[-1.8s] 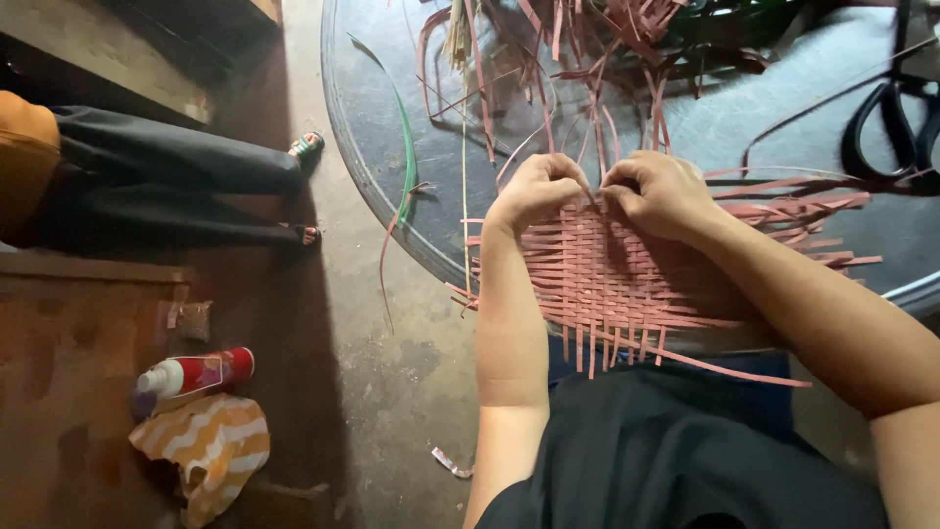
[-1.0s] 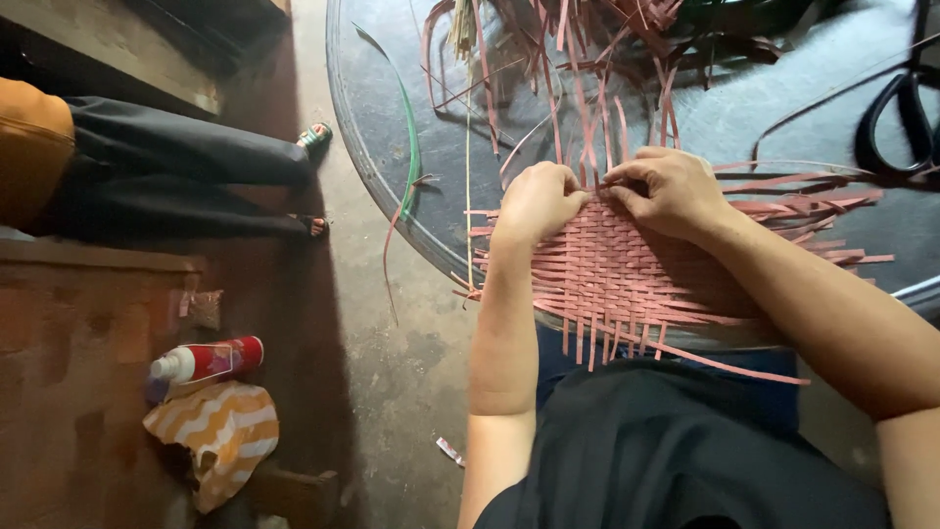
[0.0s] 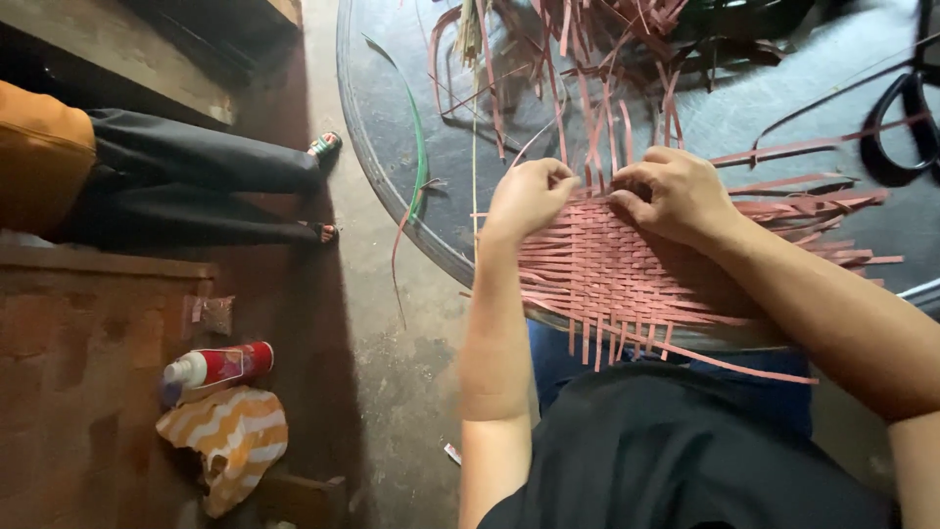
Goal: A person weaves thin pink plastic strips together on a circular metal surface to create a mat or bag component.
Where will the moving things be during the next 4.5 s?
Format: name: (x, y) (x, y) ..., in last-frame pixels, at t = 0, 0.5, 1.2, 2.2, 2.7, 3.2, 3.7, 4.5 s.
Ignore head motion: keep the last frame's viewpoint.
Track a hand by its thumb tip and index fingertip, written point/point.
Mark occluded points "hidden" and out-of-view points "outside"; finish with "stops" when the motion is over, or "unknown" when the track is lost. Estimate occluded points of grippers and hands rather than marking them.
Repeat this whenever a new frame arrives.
thin pink plastic strip: (734, 159) (730, 154) (722, 147) (712, 150) (716, 150) (714, 151) (725, 150) (695, 164)
left hand: (576, 189)/(577, 187) (570, 162)/(568, 159) (581, 164)/(567, 163) (552, 179)/(552, 179) (547, 175)/(547, 179) (564, 204)/(561, 177) (630, 245)/(589, 197) (628, 245)/(599, 211)
right hand: (612, 193)/(614, 178) (602, 194)/(598, 185) (592, 200)/(589, 193) (592, 189)/(592, 188) (593, 187)/(590, 184) (596, 183)/(586, 177) (716, 146)/(710, 140) (683, 168)/(678, 164)

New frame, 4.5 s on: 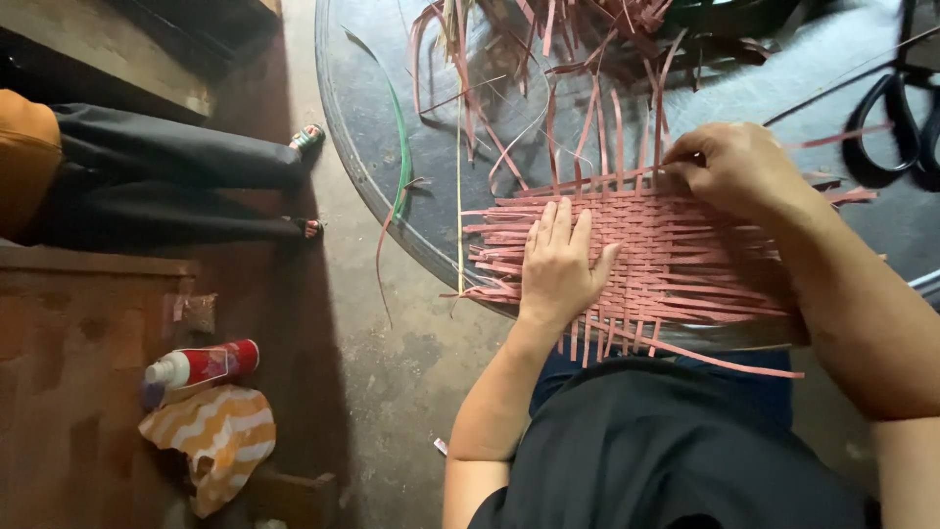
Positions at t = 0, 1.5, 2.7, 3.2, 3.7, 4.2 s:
thin pink plastic strip: (683, 163) (663, 174) (656, 179) (666, 175) (656, 177) (653, 180)
left hand: (616, 246)/(587, 211) (616, 248)/(589, 210) (636, 226)/(601, 173) (636, 226)/(601, 170) (632, 233)/(601, 173) (631, 229)/(600, 178)
right hand: (672, 167)/(666, 163) (716, 175)/(694, 179) (712, 162)/(702, 154) (722, 173)/(714, 170) (644, 215)/(652, 170) (647, 223)/(661, 176)

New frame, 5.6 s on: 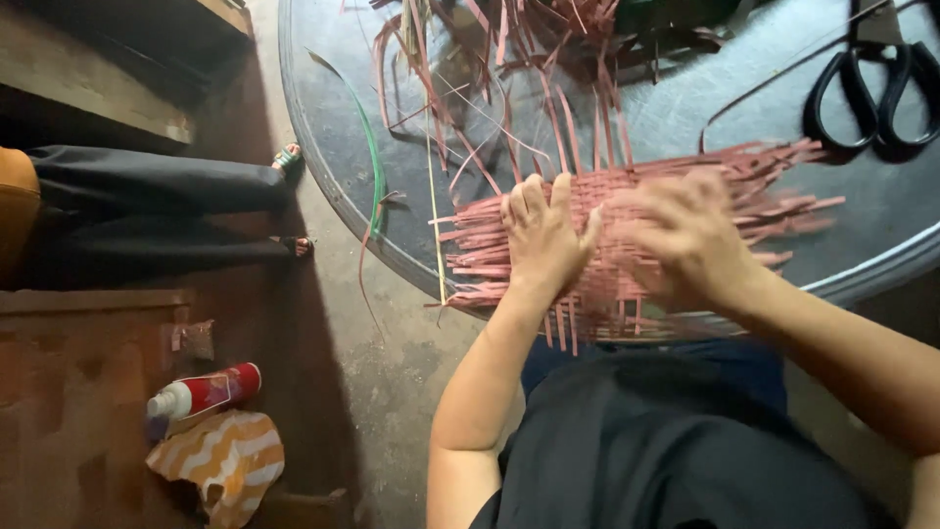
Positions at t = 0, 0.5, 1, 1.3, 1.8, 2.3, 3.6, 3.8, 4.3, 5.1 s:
pink woven mat: (599, 241) (595, 241) (595, 238) (596, 238) (595, 239) (597, 236) (603, 241) (610, 230) (653, 242) (656, 251)
left hand: (597, 213)/(563, 178) (602, 278)/(603, 258) (581, 313)/(595, 293) (581, 310)/(595, 292) (585, 302)/(584, 293) (575, 306)/(592, 281) (537, 241)/(519, 213) (530, 214)/(508, 188) (583, 206)/(559, 225) (581, 335)/(592, 325)
right hand: (615, 256)/(618, 232) (649, 326)/(645, 319) (644, 317)/(641, 309) (644, 314)/(639, 305) (645, 306)/(637, 300) (598, 367)/(594, 278) (680, 342)/(652, 300) (695, 331)/(667, 293) (754, 330)/(778, 271) (751, 206)/(751, 186)

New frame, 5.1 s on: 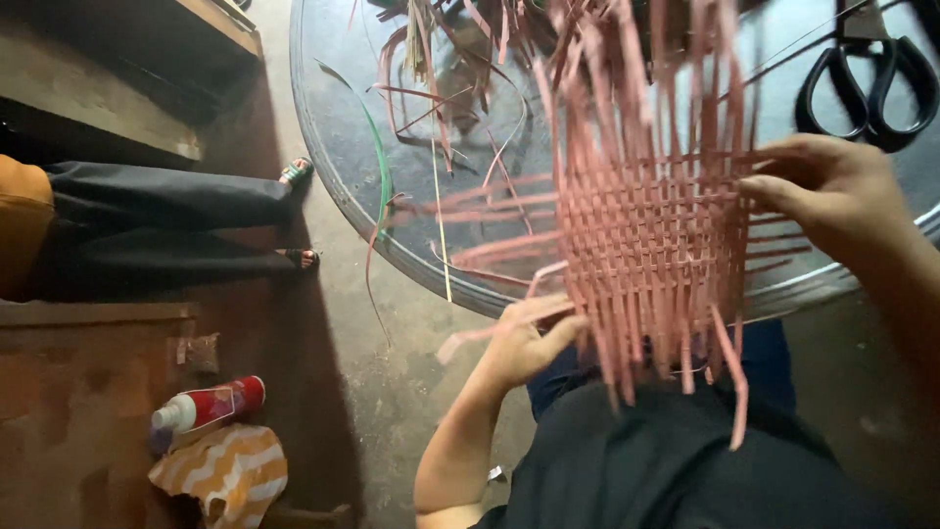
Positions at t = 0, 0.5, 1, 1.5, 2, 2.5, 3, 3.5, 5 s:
pink woven mat: (652, 235) (629, 227) (629, 235) (626, 233) (643, 230) (631, 230) (631, 230) (631, 230) (646, 239)
long pink plastic strip: hidden hidden hidden hidden (435, 109) (436, 116) (412, 107) (272, 83) (785, 140)
left hand: (582, 317)/(592, 308) (461, 373)/(435, 343) (631, 277)/(600, 213) (626, 284)/(584, 203) (622, 264)/(585, 191) (437, 118)/(443, 107) (416, 121)/(419, 124) (237, 79)/(248, 75) (664, 178)/(658, 149)
right hand: (741, 189)/(740, 170) (674, 191)/(729, 102) (607, 272)/(603, 188) (604, 278)/(608, 184) (673, 98)/(667, 70) (762, 27)/(753, 22) (754, 30)/(743, 27) (736, 43)/(727, 43) (743, 137)/(743, 143)

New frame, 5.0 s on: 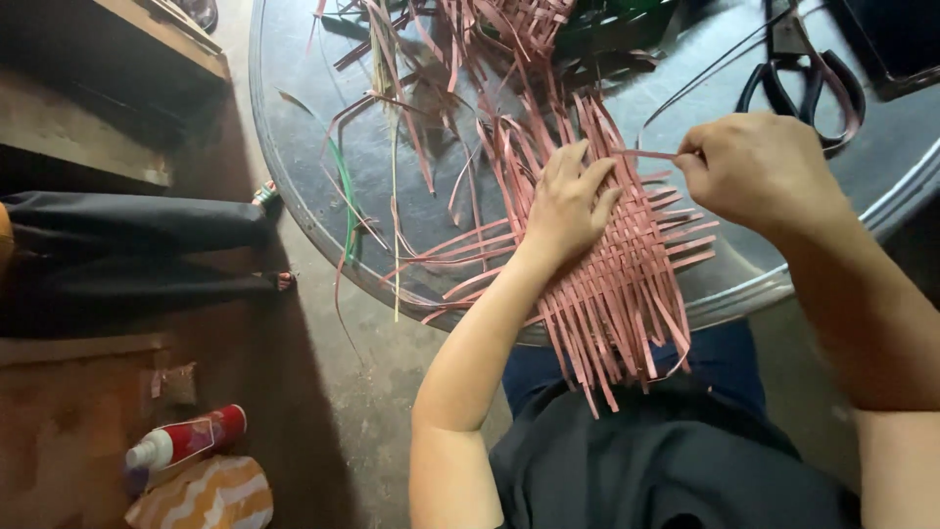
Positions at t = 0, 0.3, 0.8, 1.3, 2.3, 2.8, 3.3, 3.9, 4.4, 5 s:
long pink plastic strip: (720, 153) (729, 114) (712, 170) (615, 180) (618, 153) (684, 156) (708, 139) (721, 130) (727, 133) (734, 137)
left hand: (618, 190)/(611, 162) (620, 192)/(610, 157) (647, 225)/(648, 169) (544, 179)/(533, 148) (415, 120)/(424, 112) (519, 102)/(528, 91) (621, 151)/(618, 140) (609, 178)/(605, 160) (605, 172)/(608, 159) (605, 165)/(607, 153)
right hand: (684, 150)/(687, 155) (720, 110)/(732, 91) (863, 80)/(844, 45) (693, 87)/(698, 58) (746, 168)/(757, 160) unknown

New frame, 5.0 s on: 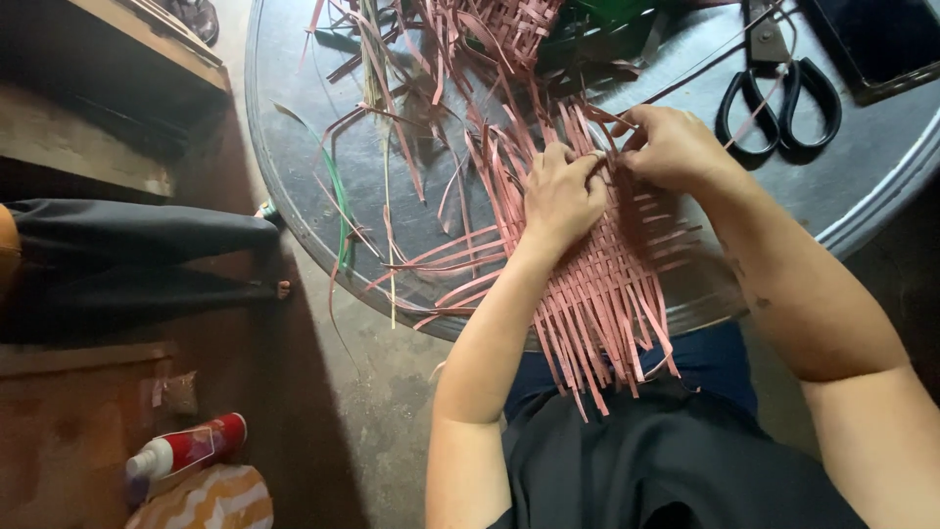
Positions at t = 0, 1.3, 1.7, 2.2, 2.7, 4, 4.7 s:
long pink plastic strip: (720, 148) (755, 136) (760, 139) (757, 140) (750, 137) (754, 134) (761, 111)
left hand: (596, 176)/(598, 164) (608, 163)/(603, 158) (611, 170)/(605, 159) (605, 175)/(604, 162) (593, 171)/(583, 129) (596, 164)/(595, 157) (609, 171)/(604, 132)
right hand: (626, 157)/(617, 137) (650, 141)/(640, 138) (653, 152)/(647, 146) (650, 154)/(638, 152) (644, 157)/(635, 158) (653, 159)/(639, 160) (664, 155)/(658, 163)

